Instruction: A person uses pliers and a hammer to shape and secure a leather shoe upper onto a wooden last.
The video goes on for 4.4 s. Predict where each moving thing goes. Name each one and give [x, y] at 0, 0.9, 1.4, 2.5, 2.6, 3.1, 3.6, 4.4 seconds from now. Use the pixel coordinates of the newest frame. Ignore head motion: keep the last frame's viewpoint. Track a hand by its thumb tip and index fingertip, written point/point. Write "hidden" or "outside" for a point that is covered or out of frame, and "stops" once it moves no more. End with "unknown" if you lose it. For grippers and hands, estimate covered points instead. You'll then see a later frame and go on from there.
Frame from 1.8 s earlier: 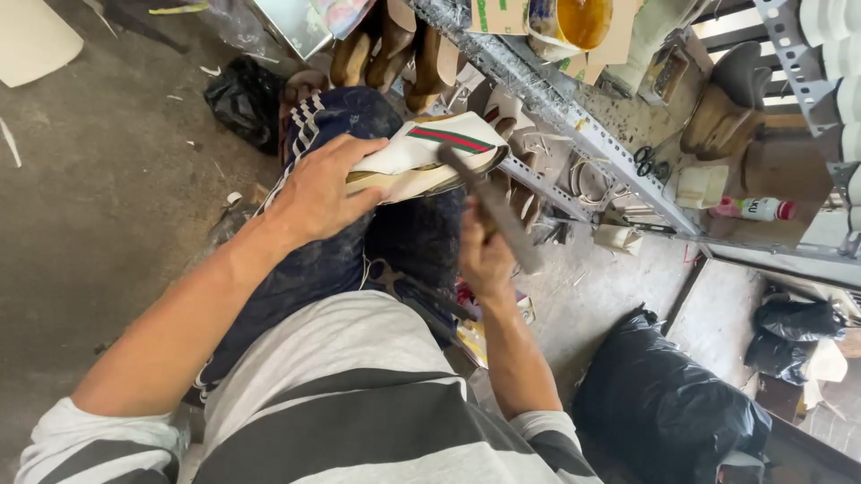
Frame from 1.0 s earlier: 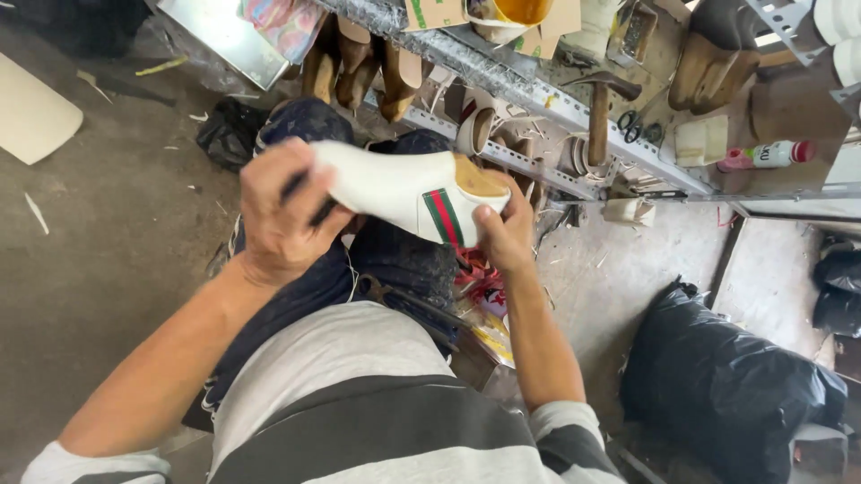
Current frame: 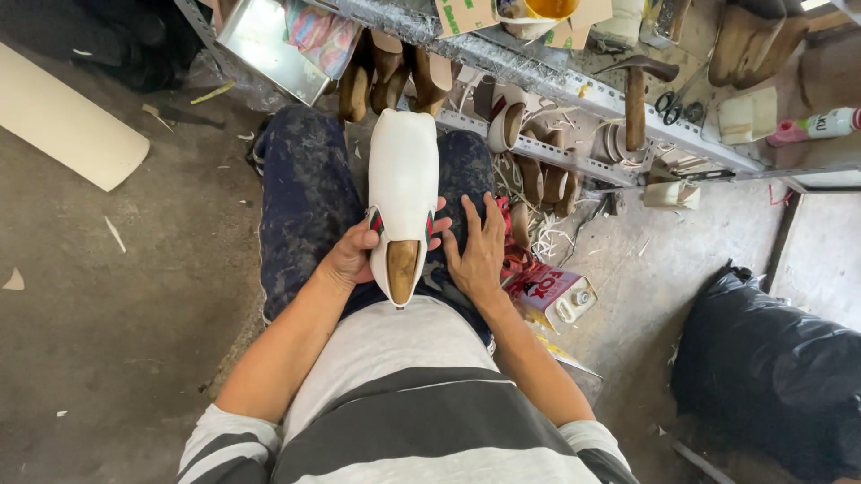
white leather shoe upper on wooden last: [402, 204] [397, 227] [381, 213] [378, 164] [379, 171] [399, 191] [403, 196] [399, 172]
dark metal pincer pliers: [436, 280] [436, 280] [436, 280] [438, 246] [422, 259] [444, 291] [462, 293] [428, 260]
left hand: [387, 237]/[422, 190] [365, 181]/[406, 170] [343, 176]/[390, 164] [370, 188]/[359, 141] [380, 197]/[366, 157] [399, 236]/[394, 208] [406, 244]/[404, 221] [395, 214]/[390, 180]
right hand: [446, 228]/[464, 197] [448, 226]/[468, 194] [458, 238]/[464, 217] [439, 274]/[424, 260] [430, 287]/[410, 270] [463, 317]/[435, 320] [473, 307]/[471, 347] [425, 275]/[420, 306]

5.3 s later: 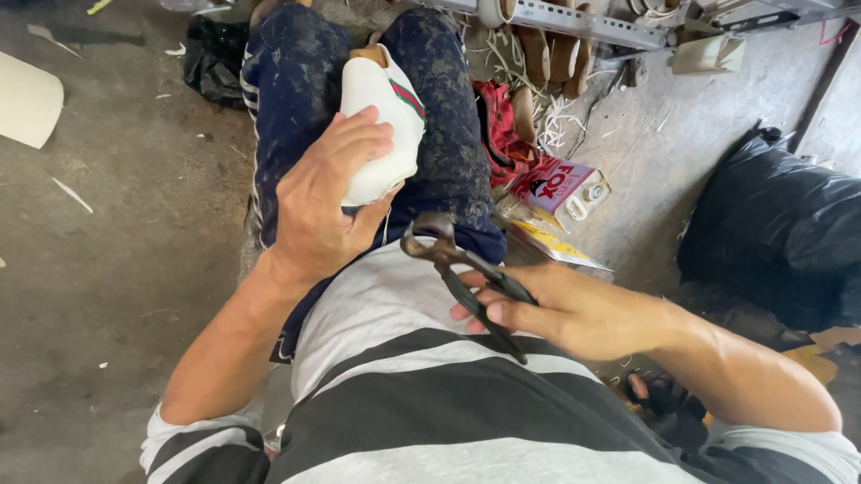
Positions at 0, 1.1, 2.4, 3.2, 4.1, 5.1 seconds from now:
white leather shoe upper on wooden last: [381, 128] [368, 114] [340, 137] [324, 138] [307, 100] [349, 87]
dark metal pincer pliers: [460, 273] [432, 224] [391, 244] [384, 229] [382, 169] [382, 160]
left hand: [407, 176]/[390, 146] [389, 163]/[384, 137] [322, 202]/[313, 163] [314, 204]/[305, 165] [280, 149]/[278, 113] [316, 118]/[314, 95]
right hand: [489, 306]/[459, 308] [439, 258]/[440, 282] [398, 276]/[398, 254] [407, 261]/[420, 282] [397, 205]/[405, 202] [392, 182]/[401, 199]

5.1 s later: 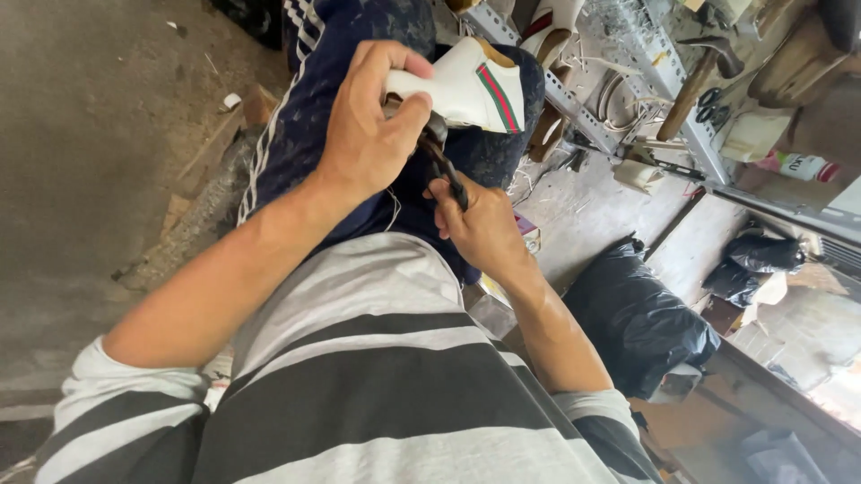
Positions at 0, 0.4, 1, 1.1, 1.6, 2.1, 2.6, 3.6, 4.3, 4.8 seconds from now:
white leather shoe upper on wooden last: [464, 89] [455, 94] [466, 120] [467, 121] [469, 119] [461, 118] [477, 113] [464, 118] stops
hammer with wooden handle: [690, 86] [690, 86] [690, 86] [690, 86] [690, 86] [690, 86] [690, 86] [690, 86] [695, 102] [699, 116]
dark metal pincer pliers: [441, 161] [471, 175] hidden hidden hidden hidden hidden hidden hidden hidden
left hand: [417, 99]/[425, 77] [419, 90]/[419, 55] [449, 73]/[437, 24] [448, 70]/[440, 25] [448, 72]/[438, 27] [440, 64]/[428, 20] [454, 70]/[452, 28] [454, 79]/[463, 40] [444, 80]/[449, 42] [445, 87]/[456, 43]
right hand: [440, 184]/[433, 201] [472, 201]/[474, 209] [763, 30]/[757, 20] [760, 39]/[748, 29] [746, 21]/[731, 28] [748, 18]/[734, 23] [713, 43]/[702, 45] [457, 90]/[460, 85] [729, 34]/[712, 53] [669, 121]/[682, 102]

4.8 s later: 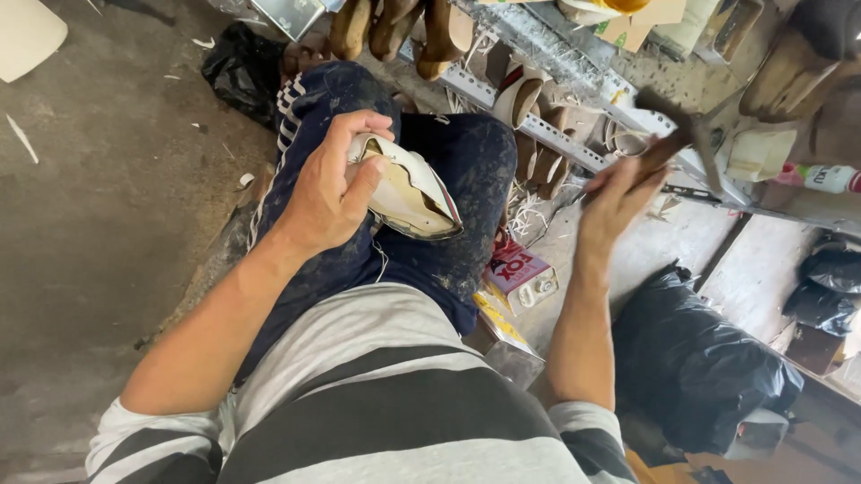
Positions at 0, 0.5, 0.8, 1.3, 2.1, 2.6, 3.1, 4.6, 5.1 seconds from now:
white leather shoe upper on wooden last: [406, 188] [404, 192] [400, 187] [401, 190] [397, 189] [392, 189] [394, 186] [185, 189] [206, 200]
hammer with wooden handle: [662, 151] [473, 188] [462, 181] [469, 180] [461, 186] [456, 189] [455, 193] [644, 152] [644, 152]
left hand: [381, 162]/[384, 124] [380, 162]/[379, 120] [378, 162]/[376, 117] [379, 162]/[378, 111] [387, 186]/[378, 108] [385, 180]/[372, 102] [393, 175]/[369, 98] [135, 199]/[187, 158] [161, 203]/[212, 154]
right hand: [635, 158]/[649, 137] [457, 206]/[435, 221] [448, 193]/[426, 216] [457, 194]/[433, 205] [452, 207]/[434, 187] [443, 207]/[429, 185] [438, 209]/[426, 192] [361, 169]/[345, 119] [375, 170]/[377, 192]

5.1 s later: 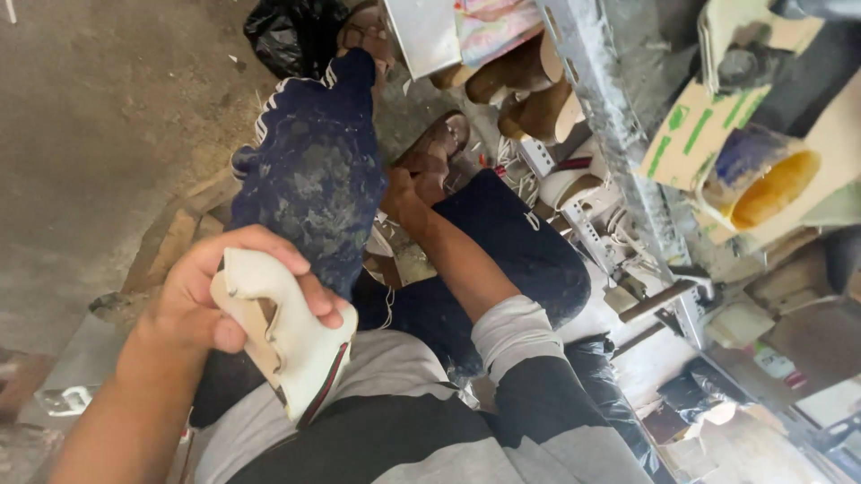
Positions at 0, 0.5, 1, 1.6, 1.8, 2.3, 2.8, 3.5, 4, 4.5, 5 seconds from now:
white leather shoe upper on wooden last: [285, 336] [336, 334] [467, 434] [455, 302] [457, 305] [452, 313] [448, 343] [473, 301] [457, 291] [447, 302] [450, 295]
dark metal pincer pliers: hidden [476, 306] [516, 435] [483, 413] [481, 382] [493, 382] [491, 388] [517, 366] [501, 409] [499, 375] [504, 379]
left hand: [239, 338]/[301, 266] [322, 317]/[378, 286] [483, 444]/[506, 410] [511, 348]/[501, 296] [514, 347]/[508, 298] [494, 351]/[521, 324] [491, 370]/[509, 354] [519, 342]/[545, 314] [497, 334]/[527, 309] [482, 336]/[526, 329] [482, 335]/[534, 329]
right hand: [393, 176]/[386, 197] [499, 347]/[483, 341] [522, 441]/[504, 439] [464, 427]/[444, 407] [462, 398]/[456, 384] [479, 404]/[479, 383] [481, 419]/[486, 436] [506, 388]/[492, 395] [492, 435]/[470, 418] [488, 409]/[488, 392] [494, 412]/[482, 398]

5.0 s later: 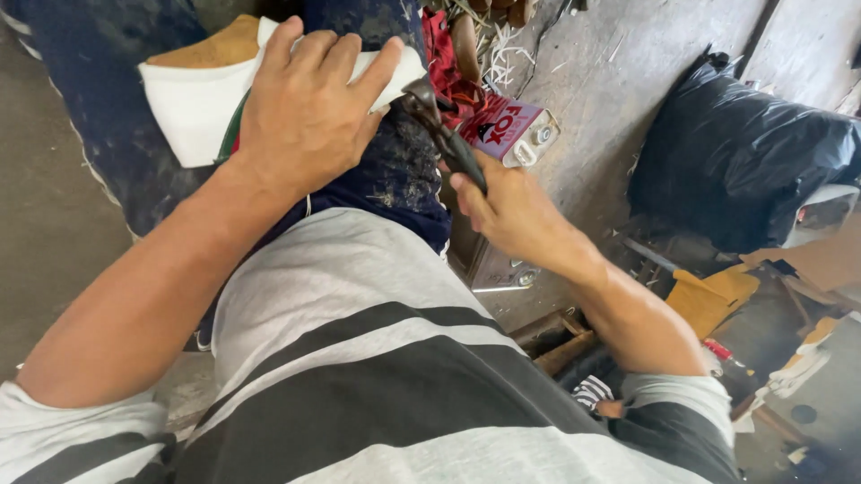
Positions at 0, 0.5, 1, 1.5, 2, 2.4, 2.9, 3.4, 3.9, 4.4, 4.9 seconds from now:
white leather shoe upper on wooden last: [269, 87] [264, 44] [272, 55] [266, 77] [274, 80] [269, 52] [283, 63] [290, 78] [337, 129] [289, 148] [253, 145]
dark metal pincer pliers: [445, 137] [432, 92] [466, 154] [443, 123] [447, 139] [421, 109] [437, 140] [404, 213] hidden hidden hidden
left hand: [379, 110]/[395, 41] [373, 51]/outside [387, 76]/[386, 17] [373, 92]/[371, 28] [387, 99]/[383, 42] [369, 59]/outside [378, 87]/[389, 15] [386, 93]/[386, 24] [303, 160]/[317, 85] [231, 163]/[328, 97] [176, 126]/[327, 113]
right hand: [457, 178]/[446, 177] [428, 127]/[434, 168] [453, 179]/[448, 202] [446, 162]/[433, 150] [460, 178]/[461, 195] [420, 145]/[414, 140] [444, 168]/[442, 137] [423, 229]/[421, 205] [388, 229]/[396, 153] [375, 140]/[388, 95] [367, 119]/[379, 78]

